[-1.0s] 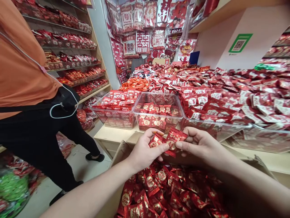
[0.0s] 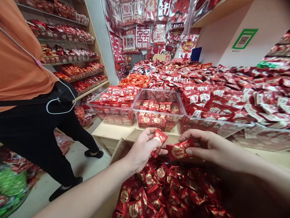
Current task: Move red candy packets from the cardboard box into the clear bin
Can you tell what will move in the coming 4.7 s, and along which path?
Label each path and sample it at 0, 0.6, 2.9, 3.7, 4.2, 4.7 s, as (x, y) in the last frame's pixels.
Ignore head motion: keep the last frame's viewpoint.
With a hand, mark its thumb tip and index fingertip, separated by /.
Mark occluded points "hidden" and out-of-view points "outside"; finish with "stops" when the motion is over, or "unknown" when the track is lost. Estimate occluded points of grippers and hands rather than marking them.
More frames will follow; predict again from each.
red candy packet with gold emblem: (179, 150) (182, 172) hidden (172, 139) (170, 142) hidden
red candy packet with gold emblem: (158, 141) (166, 141) hidden hidden hidden hidden
left hand: (163, 142)/(160, 132) (167, 139)/(161, 126) (152, 152)/(170, 135) (167, 137)/(167, 143) unknown
right hand: (185, 149)/(179, 143) (188, 163)/(185, 163) (177, 137)/(180, 141) (176, 138)/(179, 142) (177, 138)/(180, 141) (181, 137)/(183, 140)

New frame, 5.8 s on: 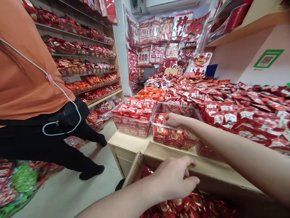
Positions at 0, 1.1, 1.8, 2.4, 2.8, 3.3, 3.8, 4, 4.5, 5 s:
red candy packet with gold emblem: hidden hidden hidden (212, 173) (209, 178) (212, 166) (211, 174) (210, 172) (214, 119) hidden
left hand: (199, 181)/(198, 167) (188, 215)/(188, 191) outside/(179, 204) (208, 174)/(201, 185) (208, 169)/(202, 160) (210, 175)/(193, 144) (209, 174)/(196, 143) (209, 172)/(194, 140) (193, 163)/(195, 157) (190, 169)/(193, 162)

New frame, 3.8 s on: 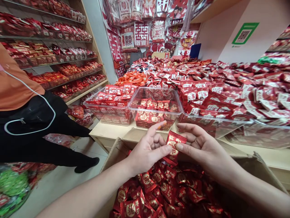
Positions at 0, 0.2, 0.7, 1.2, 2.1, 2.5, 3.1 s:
red candy packet with gold emblem: (174, 148) (173, 146) (179, 97) hidden hidden hidden hidden
left hand: (172, 147)/(165, 123) (171, 146)/(164, 120) (162, 141)/(166, 135) (159, 147)/(164, 140) (160, 150)/(164, 142) (161, 149)/(164, 141) (167, 155)/(161, 162)
right hand: (180, 142)/(177, 126) (179, 142)/(176, 129) (179, 94)/(179, 94) unknown

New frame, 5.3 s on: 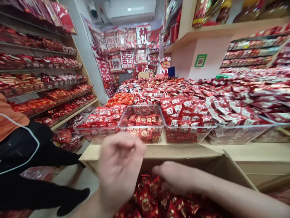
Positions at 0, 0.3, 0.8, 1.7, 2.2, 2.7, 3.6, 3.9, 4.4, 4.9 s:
red candy packet with gold emblem: hidden (161, 149) (159, 146) (168, 165) (155, 118) hidden hidden hidden hidden hidden
red candy packet with gold emblem: hidden (163, 165) (160, 160) (175, 189) (178, 190) (175, 190) (158, 150) (158, 142) (157, 147) (158, 149)
red candy packet with gold emblem: hidden hidden hidden hidden hidden hidden (155, 162) (145, 156) (141, 151) (140, 150)
left hand: (140, 147)/(138, 141) (160, 149)/(161, 137) (159, 147)/(162, 143) (179, 186)/(178, 164) (178, 203)/(183, 176) (173, 195)/(180, 177) (160, 158)/(158, 149) (144, 139)/(148, 142) (151, 146)/(145, 138) (149, 145)/(145, 140)
right hand: (168, 189)/(159, 183) (166, 157)/(163, 148) (169, 149)/(168, 151) (170, 153)/(170, 155) (158, 113)/(156, 114) unknown

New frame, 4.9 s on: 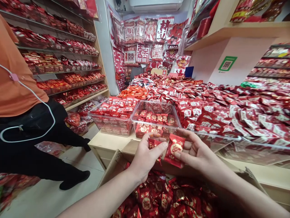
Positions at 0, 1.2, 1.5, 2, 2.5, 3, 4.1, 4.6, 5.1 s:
red candy packet with gold emblem: (175, 150) hidden hidden (151, 115) hidden hidden hidden hidden hidden
red candy packet with gold emblem: (155, 147) (152, 146) (155, 147) (157, 150) (153, 144) (166, 148) (167, 174) (166, 118) hidden
left hand: (166, 143)/(160, 137) (161, 141)/(156, 137) (166, 149)/(161, 142) (167, 154)/(163, 145) (155, 141)/(153, 131) (168, 154)/(169, 139) (169, 157)/(173, 155) (156, 137)/(156, 137) (158, 148)/(159, 148)

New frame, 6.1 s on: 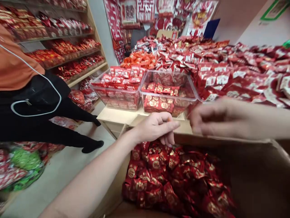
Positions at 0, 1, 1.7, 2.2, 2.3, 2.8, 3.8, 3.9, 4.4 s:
red candy packet with gold emblem: hidden (192, 163) (177, 92) hidden hidden hidden (159, 89) stops
left hand: (180, 130)/(174, 137) (192, 155)/(182, 153) (175, 109)/(175, 109) (173, 125)/(174, 127) (173, 126)/(175, 127) (173, 128)/(175, 128) stops
right hand: (192, 132)/(195, 136) (192, 164)/(188, 168) (180, 96)/(178, 96) (171, 88)/(169, 90) (172, 92)/(170, 92) (169, 98)/(167, 89) (159, 97)/(159, 89) (157, 96)/(157, 88) (160, 94)/(157, 85)

